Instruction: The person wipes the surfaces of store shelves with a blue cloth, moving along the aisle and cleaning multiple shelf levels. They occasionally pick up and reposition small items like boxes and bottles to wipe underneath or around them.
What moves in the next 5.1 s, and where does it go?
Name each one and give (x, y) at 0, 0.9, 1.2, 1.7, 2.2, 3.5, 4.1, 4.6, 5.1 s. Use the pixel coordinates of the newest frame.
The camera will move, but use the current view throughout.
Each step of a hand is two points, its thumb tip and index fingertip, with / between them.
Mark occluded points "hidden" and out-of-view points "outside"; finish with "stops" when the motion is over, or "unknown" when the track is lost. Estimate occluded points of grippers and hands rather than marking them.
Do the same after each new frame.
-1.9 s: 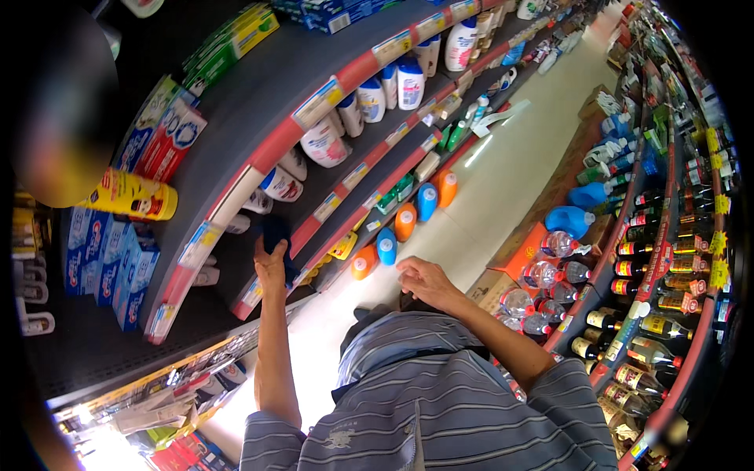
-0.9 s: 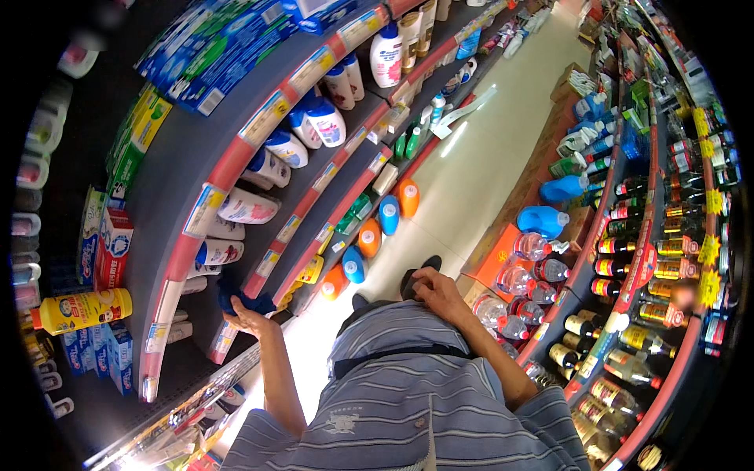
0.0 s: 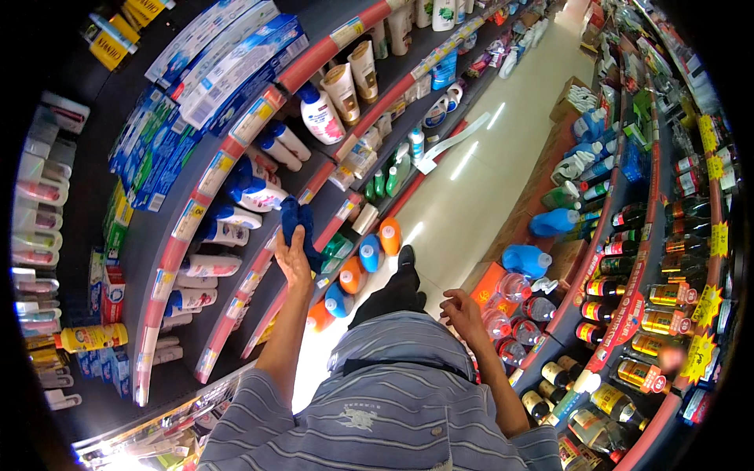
blue cloth: (299, 226) (306, 187) (306, 191) (308, 191) (397, 109) (411, 68) (393, 61) (394, 66) (418, 57)
left hand: (299, 226)/(291, 220) (309, 180)/(293, 183) (306, 186)/(289, 188) (298, 182)/(290, 190) (395, 103)/(382, 109) (415, 64)/(397, 69) (399, 51)/(378, 59) (399, 61)/(380, 67) (418, 49)/(403, 59)
right hand: (445, 305)/(445, 294) (460, 228)/(459, 223) (461, 207)/(460, 203) (504, 179)/(500, 176) (525, 176)/(521, 173) (537, 120)/(534, 118) (560, 118)/(558, 117) (562, 111)/(559, 111) (553, 91)/(550, 90)

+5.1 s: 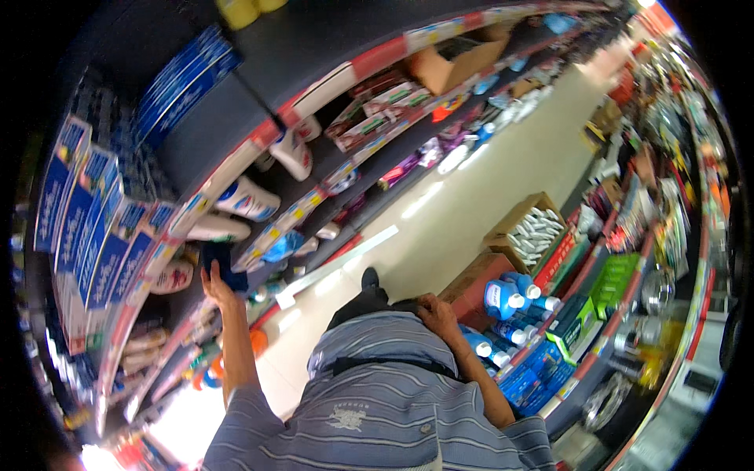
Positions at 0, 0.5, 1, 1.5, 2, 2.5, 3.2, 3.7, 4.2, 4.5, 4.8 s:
blue cloth: (220, 261) (275, 249) (318, 188) (310, 170) (290, 183) (306, 190) (381, 139) (466, 82) (517, 83) (516, 60) (483, 44)
left hand: (212, 262)/(207, 261) (273, 252)/(266, 248) (322, 192)/(306, 184) (316, 176)/(300, 168) (292, 179)/(275, 179) (300, 184)/(292, 185) (378, 132)/(364, 135) (465, 79)/(456, 80) (519, 77)/(506, 75) (520, 55)/(507, 52) (487, 46)/(474, 37)
right hand: (419, 309)/(421, 299) (448, 281)/(448, 274) (465, 284)/(468, 278) (482, 277)/(483, 267) (487, 264)/(484, 258) (500, 220)/(498, 216) (515, 188)/(511, 184) (532, 186)/(528, 182) (549, 185)/(545, 184) (553, 179)/(549, 177) (553, 163)/(552, 161)

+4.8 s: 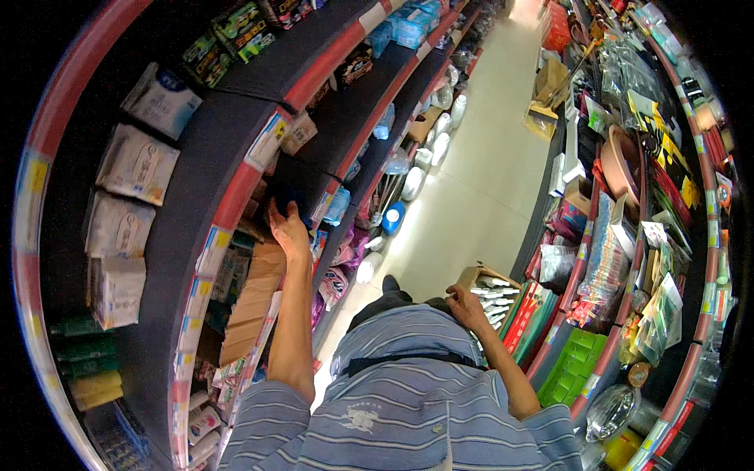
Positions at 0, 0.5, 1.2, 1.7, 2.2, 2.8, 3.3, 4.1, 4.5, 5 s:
blue cloth: (287, 201) (285, 198) (311, 175) (353, 114) (386, 72) (387, 69) (396, 65) (386, 87) (413, 68) (449, 78)
left hand: (292, 203)/(273, 196) (295, 206)/(279, 195) (316, 179)/(305, 170) (362, 118)/(352, 109) (396, 77)/(386, 70) (393, 69)/(383, 65) (397, 56)/(378, 60) (385, 78)/(365, 84) (401, 61)/(399, 64) (434, 76)/(438, 76)
right hand: (447, 300)/(449, 291) (454, 278)/(455, 269) (505, 222)/(502, 217) (519, 199)/(518, 197) (524, 171)/(523, 170) (531, 136)/(528, 134) (542, 138)/(538, 138) (527, 120)/(525, 119) (525, 103)/(522, 103) (532, 102)/(528, 103)

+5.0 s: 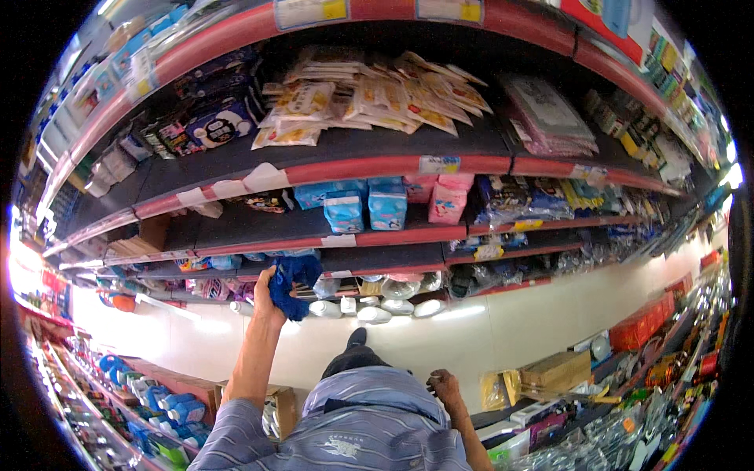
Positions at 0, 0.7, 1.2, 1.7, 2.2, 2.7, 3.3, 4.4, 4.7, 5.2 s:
blue cloth: (293, 283) (388, 308) (414, 305) (396, 320) (421, 318) (438, 338) (373, 293) (408, 263) (431, 258) (441, 259)
left hand: (274, 268)/(282, 272) (378, 294)/(390, 284) (410, 335)/(412, 308) (395, 329)/(399, 313) (418, 333)/(421, 322) (437, 348)/(438, 339) (373, 282)/(370, 276) (410, 249)/(399, 240) (432, 244)/(422, 235) (440, 246)/(425, 241)
right hand: (430, 380)/(431, 376) (407, 327)/(398, 317) (411, 317)/(410, 305) (392, 322)/(416, 302) (407, 338)/(440, 312) (430, 348)/(452, 326) (439, 357)/(449, 337) (496, 329)/(496, 321) (540, 322)/(539, 315) (586, 290)/(584, 284)

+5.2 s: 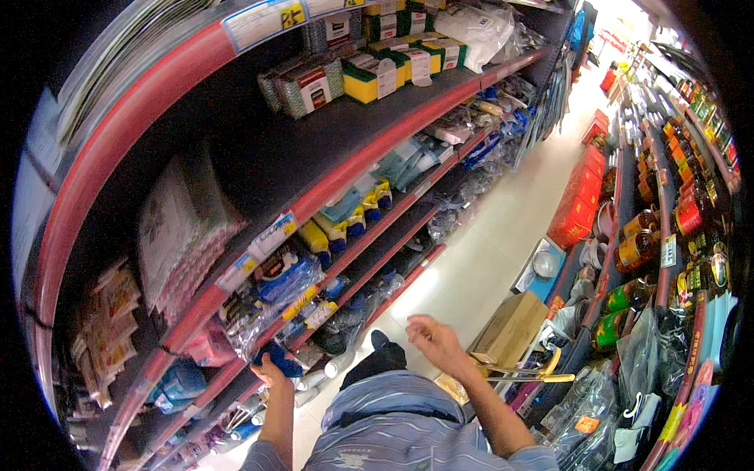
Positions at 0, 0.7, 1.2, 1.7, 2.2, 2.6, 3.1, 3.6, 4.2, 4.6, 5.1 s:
blue cloth: (278, 358) (282, 371) (319, 377) (340, 360) (369, 374) (348, 381) (340, 396) (346, 417) (376, 421) (369, 397) (354, 438)
left hand: (266, 352)/(256, 351) (268, 366)/(264, 363) (303, 373)/(304, 367) (325, 357)/(320, 356) (357, 377)/(349, 378) (336, 386)/(330, 385) (328, 400)/(324, 399) (334, 420)/(332, 419) (366, 426)/(362, 425) (371, 399)/(362, 395) (351, 443)/(346, 437)
right hand: (413, 335)/(412, 321) (401, 125)/(405, 101) (376, 94)/(379, 71) (437, 68)/(437, 52) (413, 87)/(406, 66) (344, 148)/(335, 128) (350, 141)/(335, 124) (351, 133)/(339, 117) (371, 357)/(353, 357) (387, 393)/(362, 387) (255, 385)/(238, 382)

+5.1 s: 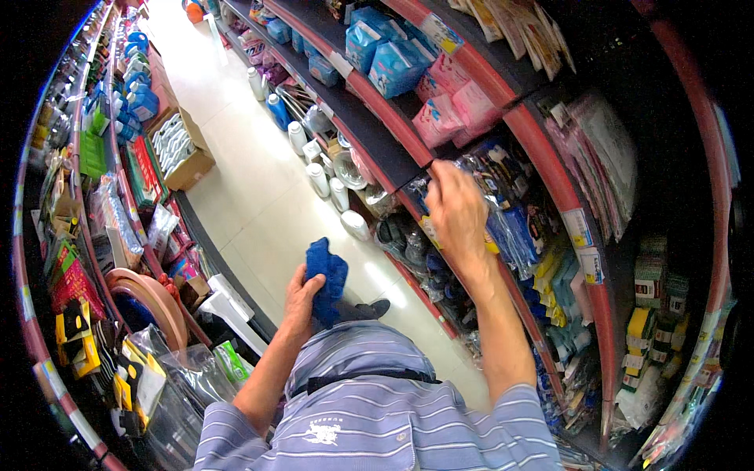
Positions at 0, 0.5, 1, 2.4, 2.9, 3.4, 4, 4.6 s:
blue cloth: (326, 277) (264, 264) (258, 254) (238, 283) (240, 268) (227, 250) (201, 204) (183, 169)
left hand: (322, 276)/(323, 265) (257, 256)/(260, 250) (250, 247)/(253, 239) (230, 284)/(231, 288) (232, 270)/(234, 272) (221, 252)/(221, 254) (193, 204)/(194, 207) (178, 167)/(179, 172)
right hand: (432, 186)/(438, 165) (439, 141)/(446, 124) (450, 137)/(453, 124) (376, 112)/(385, 103) (374, 104)/(383, 95) (332, 79)/(333, 69) (327, 75)/(329, 68) (328, 61)/(334, 51)

